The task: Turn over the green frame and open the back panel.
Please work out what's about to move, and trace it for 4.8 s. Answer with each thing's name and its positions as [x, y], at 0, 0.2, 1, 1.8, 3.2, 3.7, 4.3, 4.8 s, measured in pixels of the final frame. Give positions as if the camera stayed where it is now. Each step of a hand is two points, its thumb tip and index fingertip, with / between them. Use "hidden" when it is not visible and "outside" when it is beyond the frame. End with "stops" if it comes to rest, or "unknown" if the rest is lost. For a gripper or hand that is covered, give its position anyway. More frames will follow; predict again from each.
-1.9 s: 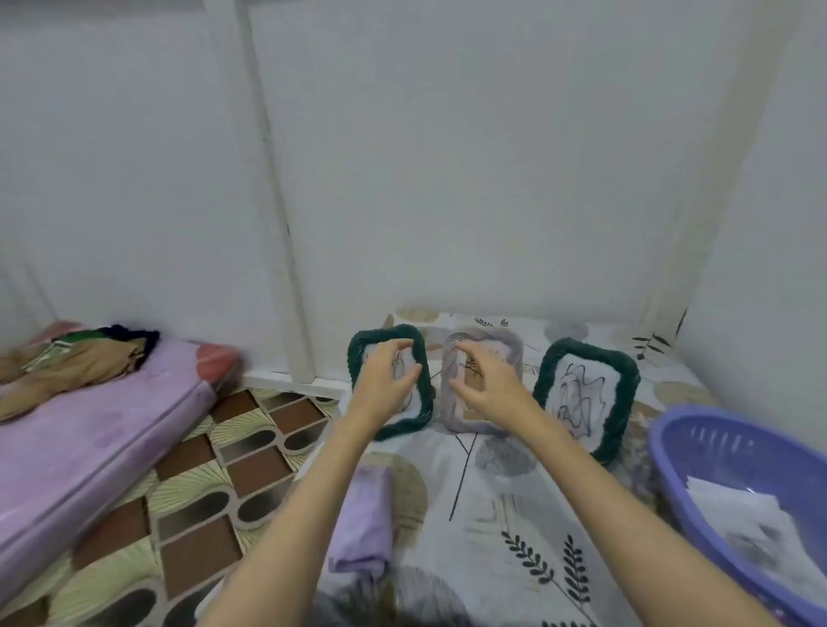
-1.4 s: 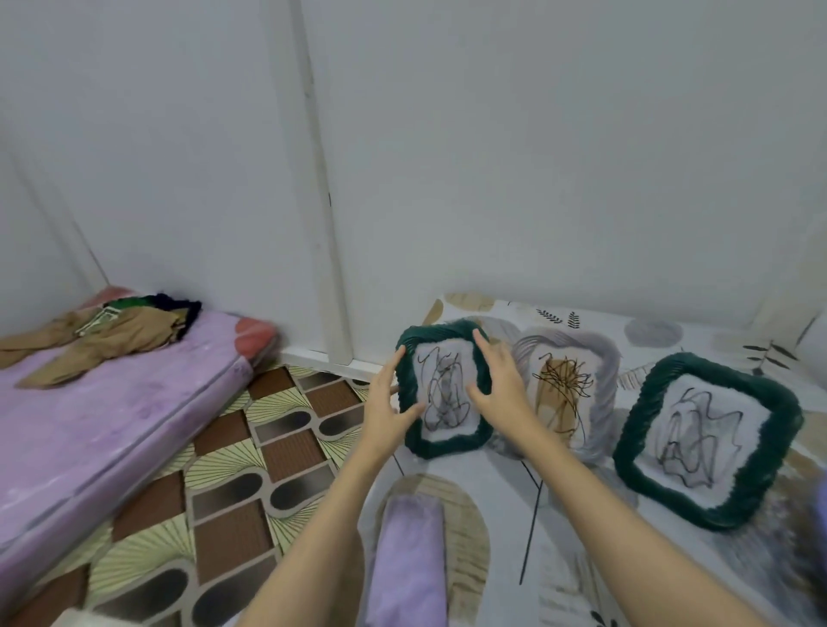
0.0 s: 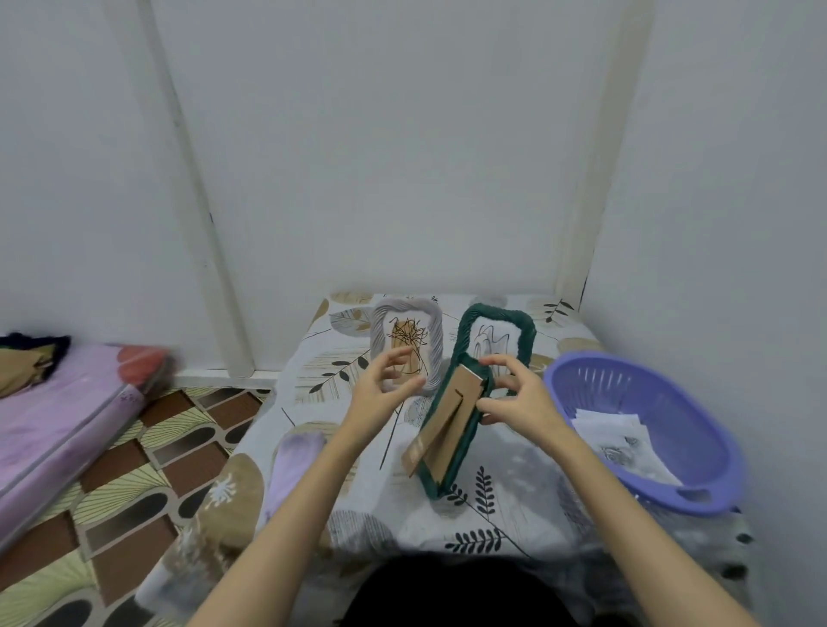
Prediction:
green picture frame: [455, 427] [444, 436] [445, 467] [439, 461] stops
brown cardboard back panel: [447, 423] [443, 433] [446, 466] stops
left hand: [427, 377]/[417, 347] [440, 420]/[426, 365] [437, 452]/[411, 429] [433, 444]/[415, 418] [431, 525]/[418, 496] [432, 526]/[420, 500] [429, 521]/[427, 512] [403, 459]/[401, 440]
right hand: [477, 404]/[474, 364] [495, 402]/[479, 364] [449, 453]/[470, 423] [441, 445]/[463, 417] [468, 526]/[471, 493] [464, 525]/[479, 500] [469, 521]/[466, 496] [441, 472]/[471, 459]

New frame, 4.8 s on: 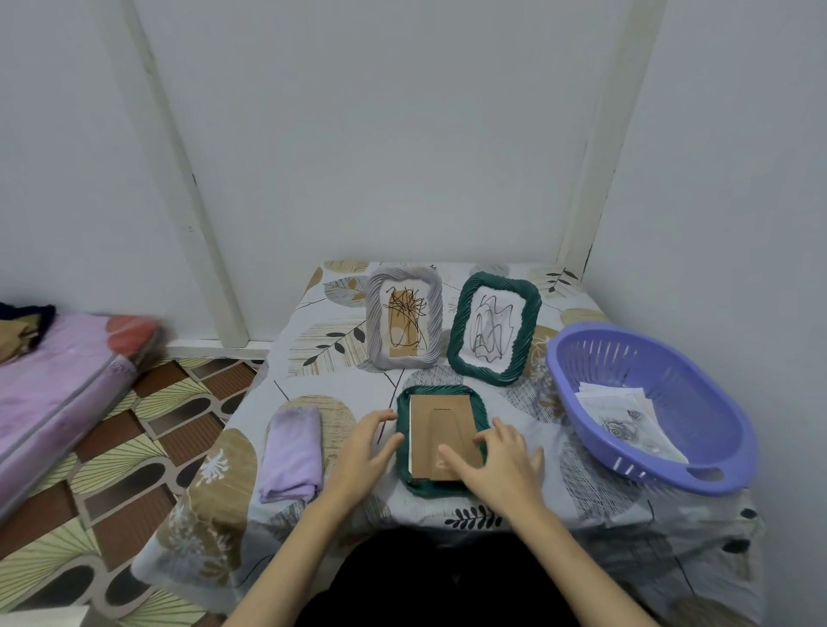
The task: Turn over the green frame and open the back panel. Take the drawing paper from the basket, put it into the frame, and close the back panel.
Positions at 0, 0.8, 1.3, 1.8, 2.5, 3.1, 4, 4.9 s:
brown cardboard back panel: [443, 437] [444, 429] [443, 420] [511, 429] [503, 439] [512, 439] stops
left hand: [401, 435]/[399, 416] [405, 446]/[414, 421] [410, 450]/[413, 424] [416, 438]/[409, 411] [390, 447]/[380, 413] [393, 442]/[384, 410] [403, 439]/[397, 402] [404, 430]/[402, 415]
right hand: [441, 449]/[472, 435] [435, 441]/[466, 426] [441, 442]/[466, 418] [507, 451]/[535, 430] [495, 464]/[511, 441] [498, 451]/[517, 427] [432, 459]/[437, 423] [432, 458]/[433, 425]

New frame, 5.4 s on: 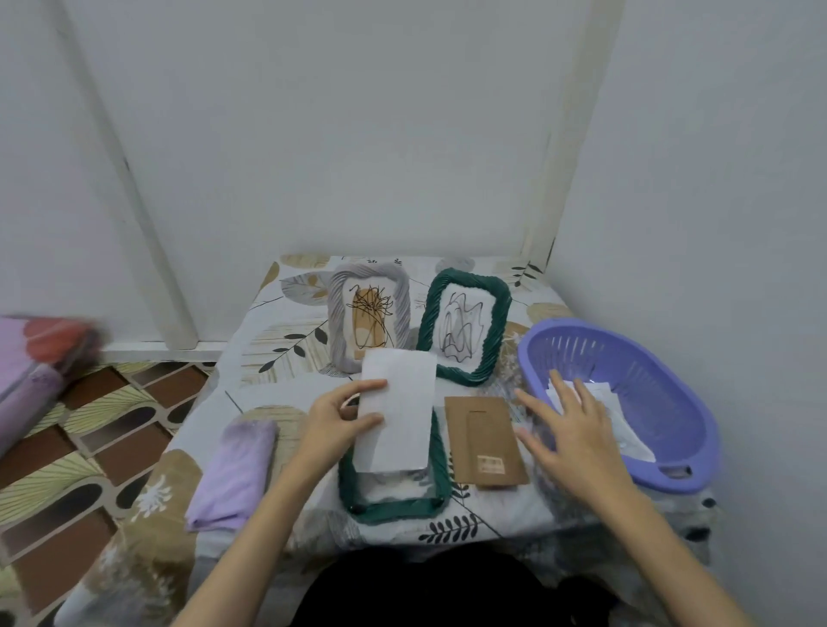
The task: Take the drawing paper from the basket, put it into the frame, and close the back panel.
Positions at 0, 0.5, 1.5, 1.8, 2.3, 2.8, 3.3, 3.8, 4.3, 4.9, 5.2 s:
white paper insert: [395, 410] [513, 415] [536, 429] stops
paper with gray flower drawing: [618, 427] [618, 427] [618, 427] [594, 416] [610, 404] [567, 370] [443, 384] [390, 440] [394, 452] stops
purple plastic basket: [618, 403] [646, 393] [620, 401] [618, 404] [613, 404] [625, 405] stops
left hand: [382, 416]/[387, 384] [501, 432]/[494, 385] [545, 373]/[539, 355] [559, 388]/[543, 351] [554, 391]/[540, 356] [507, 315]/[546, 317] [426, 403]/[421, 352] [377, 465]/[370, 419] [385, 487]/[378, 437] [374, 483]/[369, 428] [373, 483]/[368, 427]
right hand: [515, 422]/[517, 386] [612, 402]/[597, 367] [571, 422]/[557, 391] [601, 448]/[624, 410] [637, 408]/[648, 413] [557, 390]/[538, 375] [461, 406]/[460, 365] [407, 463]/[405, 422] [406, 466]/[407, 428] [408, 464]/[411, 425] [460, 437]/[504, 432]

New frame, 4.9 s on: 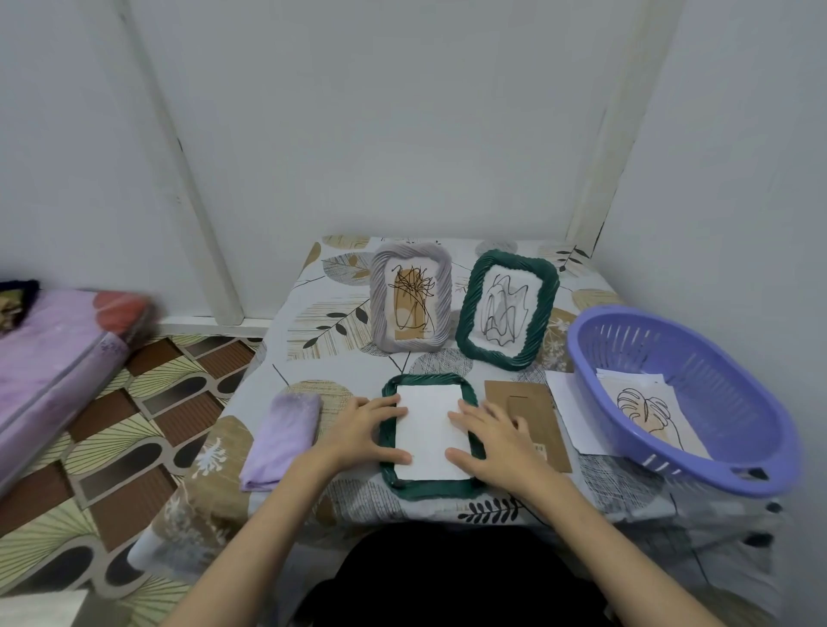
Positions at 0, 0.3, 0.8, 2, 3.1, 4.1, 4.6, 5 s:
brown cardboard back panel: [527, 425] [524, 421] [512, 388] [428, 428] [444, 436] stops
left hand: [416, 460]/[408, 407] [414, 460]/[407, 406] [413, 459]/[408, 408] [393, 450]/[393, 409] [446, 463]/[436, 406] [446, 469]/[437, 410] [441, 464]/[427, 421] [423, 487]/[423, 433]
right hand: [447, 444]/[450, 407] [499, 421]/[545, 419] [496, 393]/[527, 368] [412, 427]/[434, 401] [462, 444]/[457, 415] [486, 475]/[481, 467] [465, 474]/[459, 444] [466, 475]/[460, 446]

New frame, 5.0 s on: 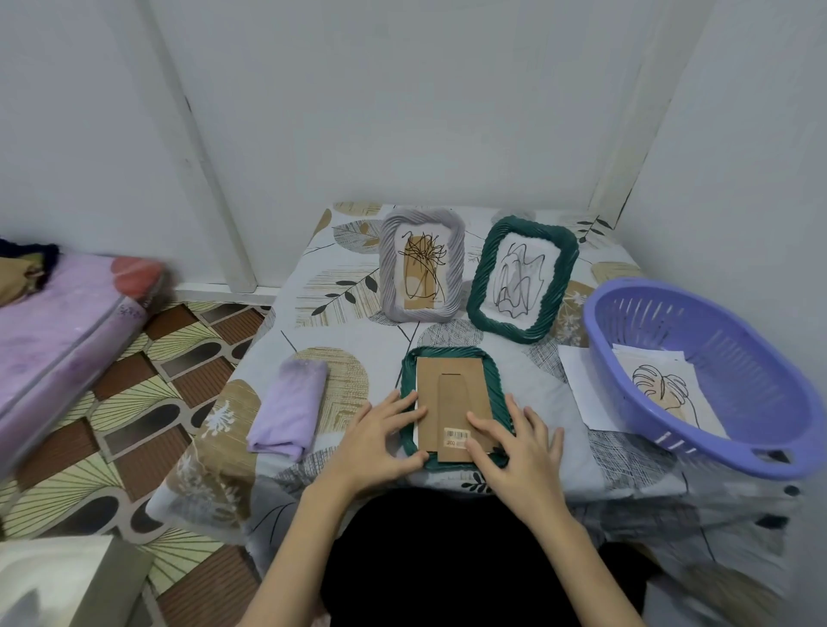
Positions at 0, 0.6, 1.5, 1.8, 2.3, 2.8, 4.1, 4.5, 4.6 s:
left hand: [427, 455]/[429, 402] [427, 440]/[426, 409] [427, 361]/[414, 341] [426, 360]/[414, 343] [429, 360]/[423, 349] [430, 361]/[424, 353] [425, 470]/[415, 379] [444, 454]/[411, 370] [444, 418]/[419, 360]
right hand: [471, 445]/[466, 417] [470, 445]/[463, 416] [474, 365]/[483, 348] [472, 365]/[482, 350] [469, 368]/[477, 356] [471, 368]/[485, 357] [489, 425]/[482, 404] [477, 417]/[484, 385] [474, 418]/[479, 386]

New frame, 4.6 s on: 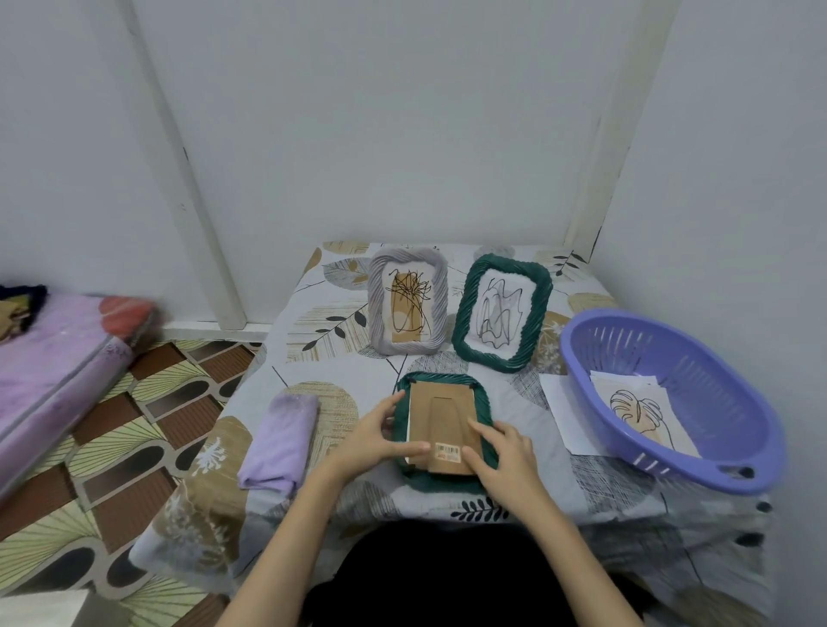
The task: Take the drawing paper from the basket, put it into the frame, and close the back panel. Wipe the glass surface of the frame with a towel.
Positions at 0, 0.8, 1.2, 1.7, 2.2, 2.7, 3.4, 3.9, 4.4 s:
green picture frame: [445, 432] [465, 395] [436, 430] [434, 440] stops
paper with gray flower drawing: hidden [466, 392] [437, 425] [428, 440] stops
folded lavender towel: [279, 443] [279, 443] [279, 443] [279, 443] [314, 438] [418, 404] [450, 424] [433, 409] [420, 423]
left hand: [432, 447]/[407, 391] [442, 392]/[425, 367] [411, 425]/[388, 386] [384, 411]/[373, 382] [316, 407]/[330, 392] [411, 385]/[410, 354] [420, 445]/[400, 388] [411, 486]/[397, 392] [411, 484]/[395, 392]
right hand: [462, 446]/[466, 415] [485, 380]/[486, 338] [470, 428]/[477, 394] [472, 436]/[473, 404] [472, 437]/[471, 406] [425, 403]/[437, 380] [447, 435]/[434, 412] [413, 421]/[416, 397] [410, 432]/[400, 403]

